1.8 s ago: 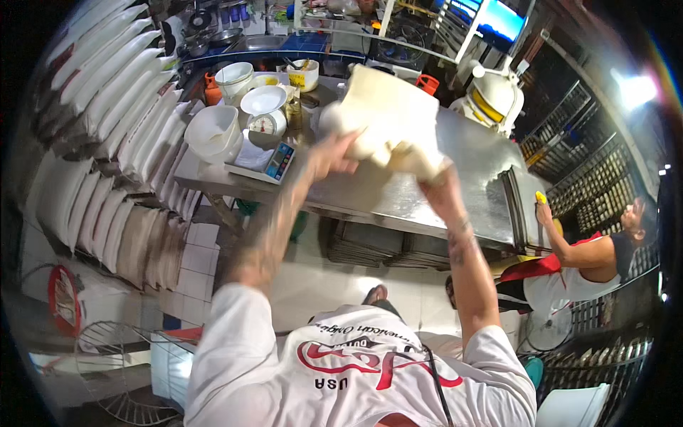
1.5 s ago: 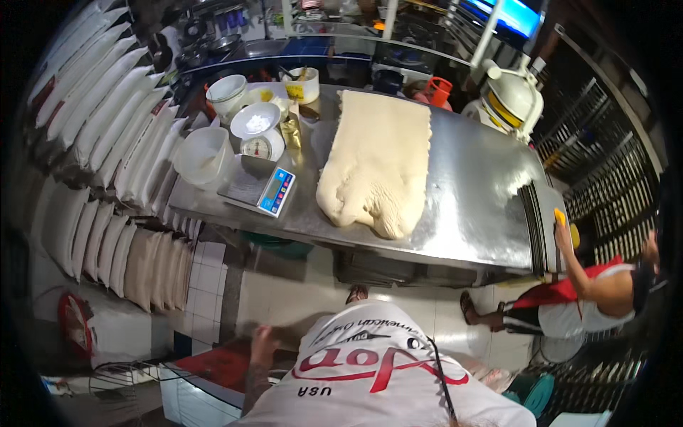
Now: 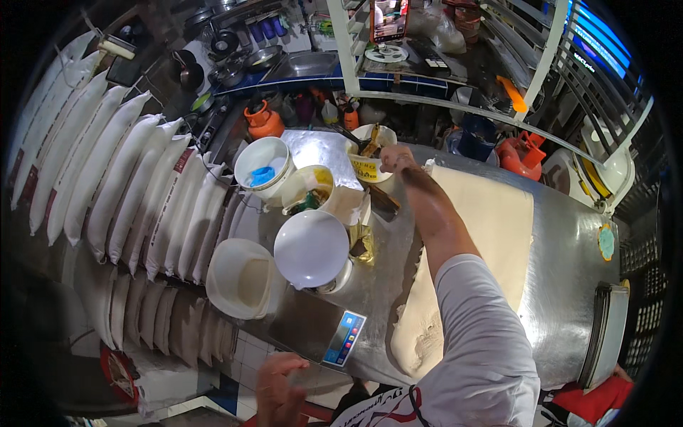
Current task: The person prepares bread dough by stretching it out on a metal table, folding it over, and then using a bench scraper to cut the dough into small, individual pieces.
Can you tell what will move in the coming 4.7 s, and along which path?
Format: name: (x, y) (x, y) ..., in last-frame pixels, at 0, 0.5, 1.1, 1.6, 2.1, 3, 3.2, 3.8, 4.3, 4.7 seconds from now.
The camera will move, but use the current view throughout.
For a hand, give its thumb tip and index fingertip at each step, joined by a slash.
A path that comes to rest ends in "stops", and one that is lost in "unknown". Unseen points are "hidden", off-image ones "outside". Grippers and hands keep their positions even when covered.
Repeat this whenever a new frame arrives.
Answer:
left hand: (302, 386)/(295, 368) (314, 421)/(309, 413) (315, 412)/(311, 408) (316, 406)/(313, 403) (348, 388)/(349, 379) (390, 353)/(381, 336) (395, 353)/(386, 335) (398, 351)/(387, 334) stops
right hand: (381, 169)/(382, 161) (377, 175)/(376, 165) (393, 182)/(388, 173) (398, 167)/(395, 157) (443, 279)/(455, 258) (425, 299)/(430, 271) (490, 199)/(509, 195) (508, 250)/(526, 237) (499, 210)/(521, 202) (487, 187)/(508, 186)

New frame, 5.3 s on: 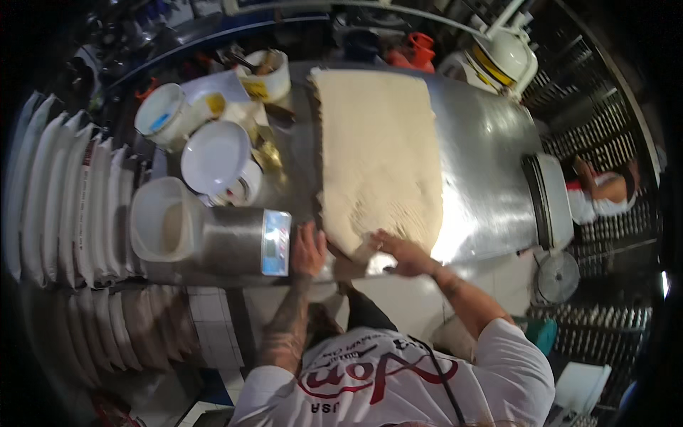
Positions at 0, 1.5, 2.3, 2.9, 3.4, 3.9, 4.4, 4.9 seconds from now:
large sheet of bread dough: (380, 160) (380, 160) (380, 160) (380, 160) (380, 160) (393, 165) stops
left hand: (322, 234)/(311, 223) (327, 234)/(316, 221) (325, 250)/(320, 239) (235, 340)/(235, 323) (315, 303)/(313, 294) (343, 253)/(336, 254) (282, 266)/(271, 280) (283, 266)/(268, 279)
right hand: (386, 259)/(381, 240) (337, 238)/(335, 208) (414, 212)/(430, 193) (348, 242)/(363, 216) (397, 258)/(410, 240) (434, 248)/(424, 252) (442, 250)/(433, 259) (443, 250)/(436, 261)

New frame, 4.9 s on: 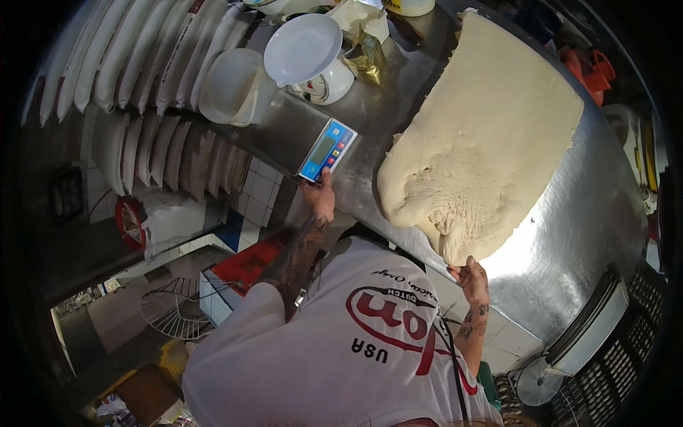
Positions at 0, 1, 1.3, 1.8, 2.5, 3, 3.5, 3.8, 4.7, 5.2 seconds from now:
left hand: (326, 167)/(310, 170) (281, 170)/(293, 166) (289, 183)/(295, 176) (273, 183)/(284, 176) (271, 171)/(283, 167) (274, 167)/(286, 164) (276, 165)/(292, 163) (270, 168)/(286, 165) (332, 176)/(310, 169) (325, 169)/(302, 165)
right hand: (472, 257)/(461, 260) (325, 105)/(322, 101) (315, 110)/(315, 110) (295, 95)/(292, 89) (293, 90)/(285, 82) (298, 95)/(290, 87) (307, 108)/(300, 105) (312, 115)/(305, 113) (383, 156)/(382, 143) (498, 260)/(497, 251)

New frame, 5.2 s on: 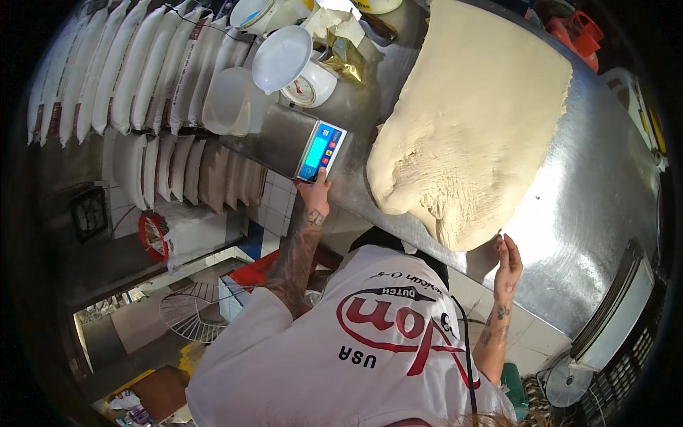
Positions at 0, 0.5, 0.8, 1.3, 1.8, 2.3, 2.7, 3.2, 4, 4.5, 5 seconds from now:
large sheet of bread dough: (473, 123) (473, 123) (475, 122) (477, 119) (474, 119) (473, 122) (469, 129) (476, 118) (474, 109) (505, 96) hidden
left hand: (323, 169)/(303, 168) (320, 175)/(309, 177) (375, 184)/(370, 179) (377, 189)/(377, 182) (392, 180)/(393, 169) (395, 175)/(389, 158) (355, 157)/(384, 163) (382, 160)/(397, 162) unknown
right hand: (503, 244)/(502, 235) (487, 257)/(485, 251) (477, 249)/(472, 247) (486, 249)/(487, 250) (479, 231)/(470, 229) (514, 117)/(543, 126) (398, 209)/(404, 179) (485, 224)/(468, 214) (481, 214)/(471, 206) (603, 183)/(586, 142) unknown

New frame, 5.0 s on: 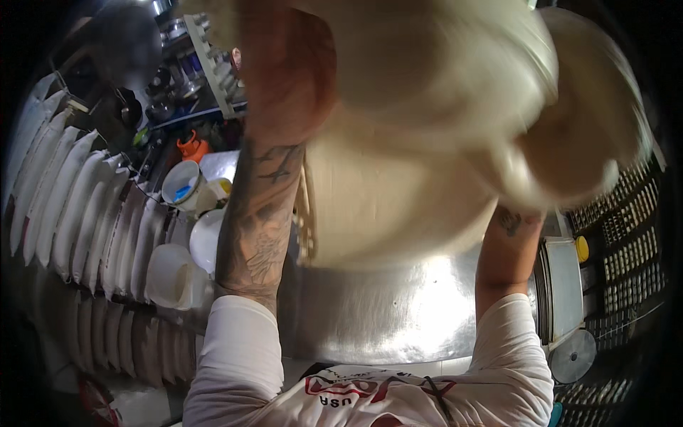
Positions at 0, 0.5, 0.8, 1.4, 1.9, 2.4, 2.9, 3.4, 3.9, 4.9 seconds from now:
large sheet of bread dough: (416, 139) (372, 265) (366, 269) (369, 281) (368, 283) (369, 271) (372, 273) (373, 279) (373, 279) (373, 240)
left hand: (278, 2)/outside (313, 278)/(308, 265) (322, 354)/(305, 312) (275, 306)/(297, 304) (281, 297)/(307, 296) (304, 321)/(326, 314) (340, 330)/(342, 323) (302, 340)/(283, 332) (309, 315)/(283, 299) (341, 191)/(337, 176)
right hand: (549, 82)/(528, 64) (441, 271)/(437, 271) (445, 281)/(436, 279) (451, 296)/(435, 301) (453, 283)/(432, 291) (439, 316)/(420, 316) (431, 321)/(412, 314) (468, 338)/(471, 331) (442, 314)/(453, 313) (423, 191)/(421, 185)

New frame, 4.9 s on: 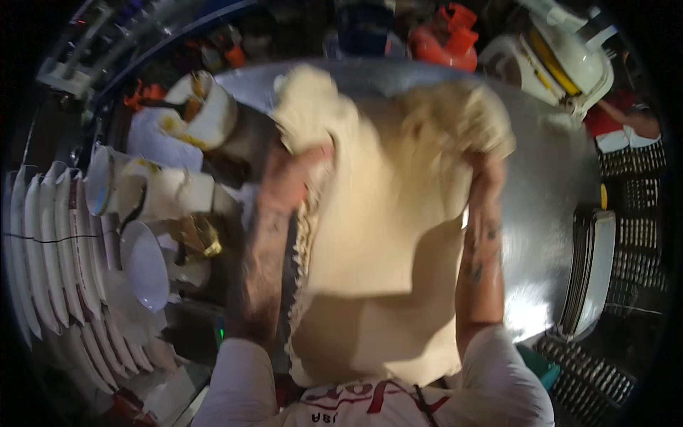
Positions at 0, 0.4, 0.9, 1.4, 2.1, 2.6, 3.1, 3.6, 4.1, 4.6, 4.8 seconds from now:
large sheet of bread dough: (384, 224) (382, 282) (381, 257) (385, 254) (442, 213) (382, 224) (384, 225) (382, 211) (387, 184) (382, 216) (382, 216)
left hand: (322, 143)/(313, 110) (290, 238)/(273, 217) (302, 361)/(311, 351) (322, 366)/(327, 350) (200, 338)/(209, 273) (328, 321)/(328, 301) (300, 327)/(299, 318) (321, 117)/(320, 117) (312, 59)/(308, 49) (307, 252)/(278, 225) (313, 309)/(289, 288)
right hand: (476, 141)/(468, 126) (503, 240)/(511, 224) (467, 357)/(439, 357) (454, 356)/(435, 348) (643, 299)/(634, 246) (443, 318)/(427, 305) (476, 309)/(473, 299) (462, 127)/(454, 133) (484, 83)/(477, 78) (455, 251)/(470, 226) (466, 285)/(479, 276)

